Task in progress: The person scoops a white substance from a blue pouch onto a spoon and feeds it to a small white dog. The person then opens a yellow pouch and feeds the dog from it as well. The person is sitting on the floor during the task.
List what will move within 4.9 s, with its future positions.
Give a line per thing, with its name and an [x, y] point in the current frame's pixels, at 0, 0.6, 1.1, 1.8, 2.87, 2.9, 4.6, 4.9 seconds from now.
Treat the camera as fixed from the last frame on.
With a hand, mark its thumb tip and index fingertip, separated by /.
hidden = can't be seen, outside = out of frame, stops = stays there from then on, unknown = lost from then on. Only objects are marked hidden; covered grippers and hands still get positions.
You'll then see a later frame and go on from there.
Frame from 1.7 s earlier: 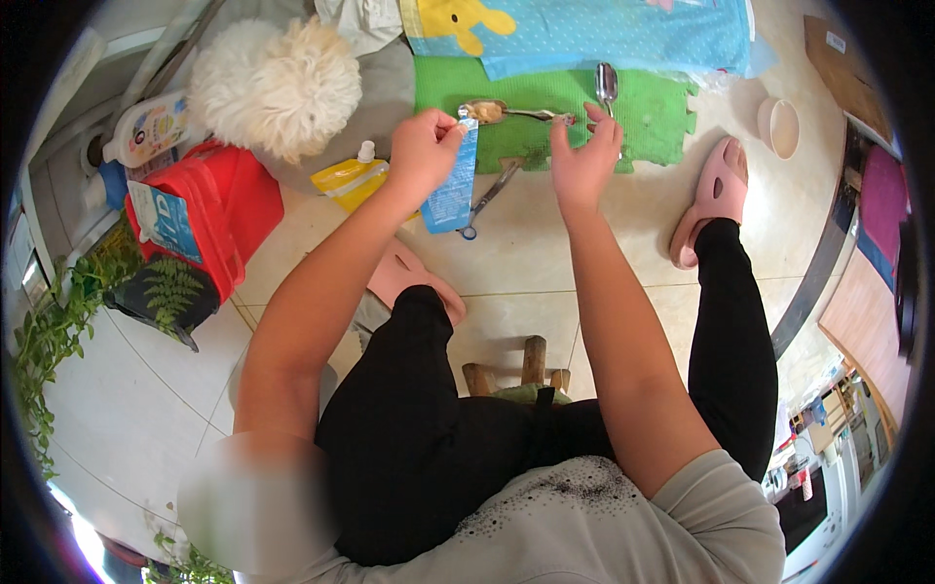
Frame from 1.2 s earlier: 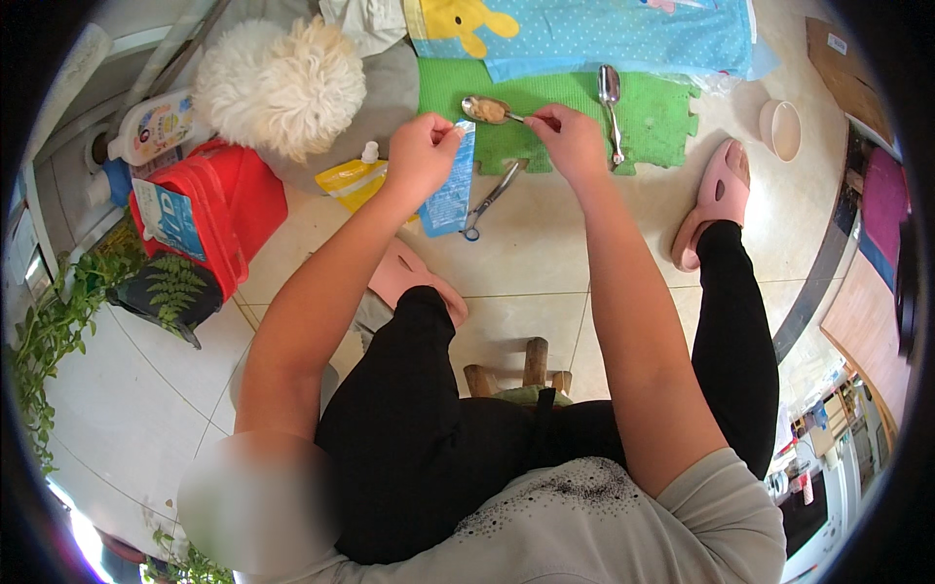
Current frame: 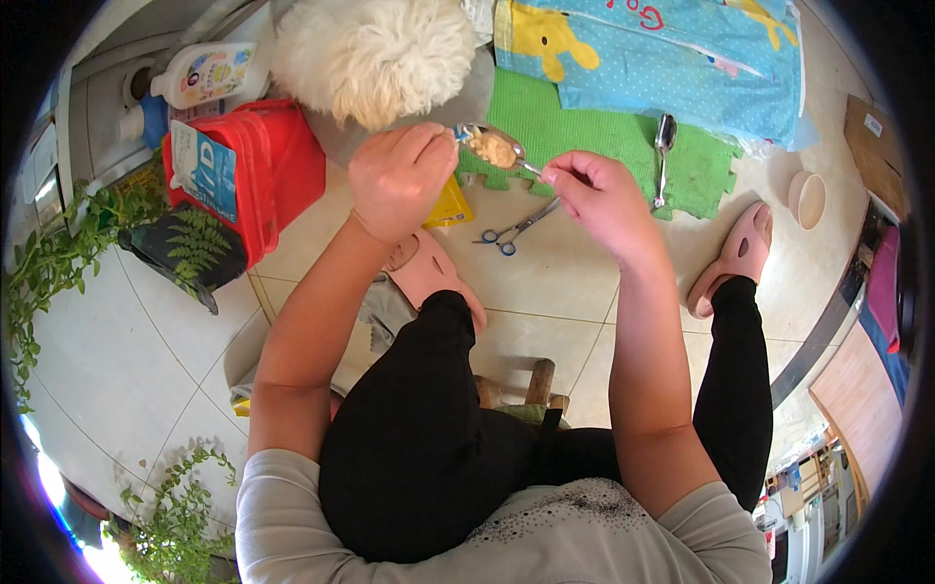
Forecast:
blue food pouch: [457, 136] [421, 202] [397, 225] [442, 271] stops
metal spoon: [522, 162] [533, 161] [525, 156] [500, 139] [506, 140] [506, 140] hidden hidden
left hand: [449, 147]/[447, 142] [453, 158]/[450, 156] [429, 182]/[427, 186] [445, 235]/[448, 232] stops
right hand: [550, 175]/[548, 184] [566, 170]/[565, 172] [558, 165]/[557, 169] [519, 150]/[520, 149] stops

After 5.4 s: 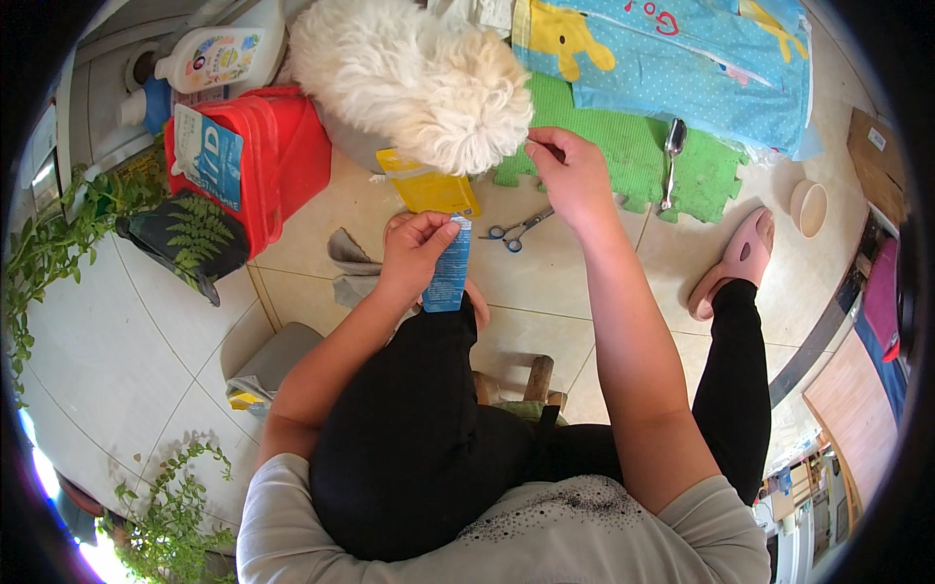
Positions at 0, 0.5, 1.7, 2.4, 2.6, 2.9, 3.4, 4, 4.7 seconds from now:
blue food pouch: hidden hidden [457, 260] [460, 240] [462, 240] [462, 239] [462, 242] [442, 244] [429, 246]

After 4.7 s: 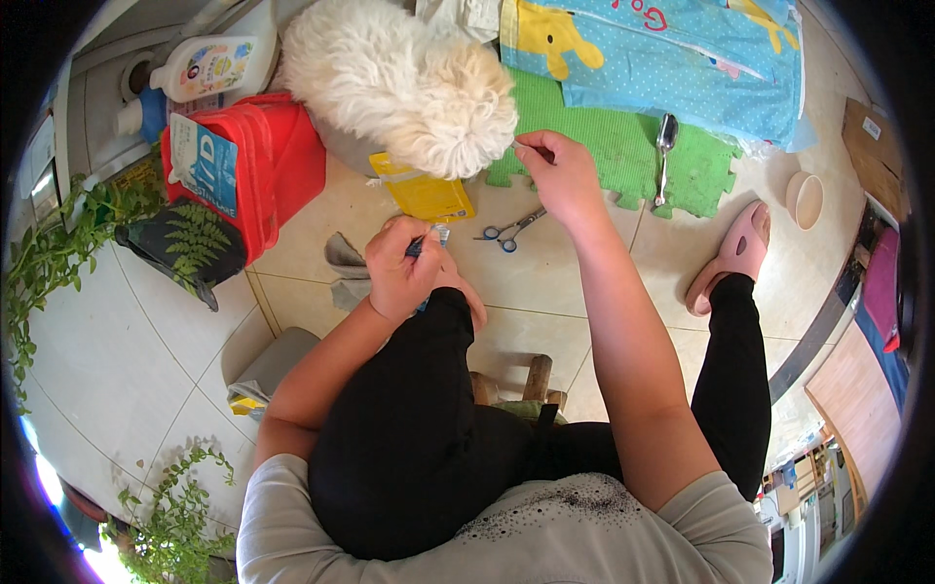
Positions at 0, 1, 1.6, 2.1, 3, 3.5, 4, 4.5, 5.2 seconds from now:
blue food pouch: [422, 248] [423, 277] [424, 278] [426, 275] [457, 249] [457, 250] [455, 248] [446, 255] [442, 254]
left hand: [430, 236]/[425, 236] [428, 225]/[420, 229] [431, 224]/[425, 230] [434, 225]/[427, 231] [456, 257]/[443, 262] [454, 255]/[453, 251] [456, 249]/[447, 249] [457, 249]/[442, 255] [454, 244]/[440, 253]

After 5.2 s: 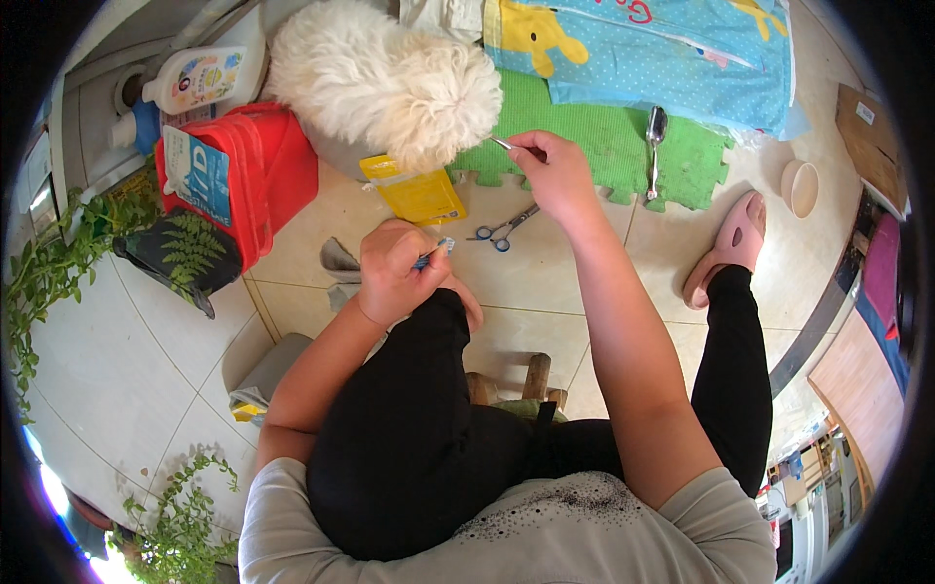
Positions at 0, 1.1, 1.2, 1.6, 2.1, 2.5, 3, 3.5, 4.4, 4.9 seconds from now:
blue food pouch: [432, 255] [452, 210] [451, 210] [449, 217] [464, 270] stops
left hand: [445, 245]/[430, 254] [458, 166]/[457, 171] [459, 165]/[459, 169] [453, 170]/[452, 178] [483, 235]/[475, 239] stops

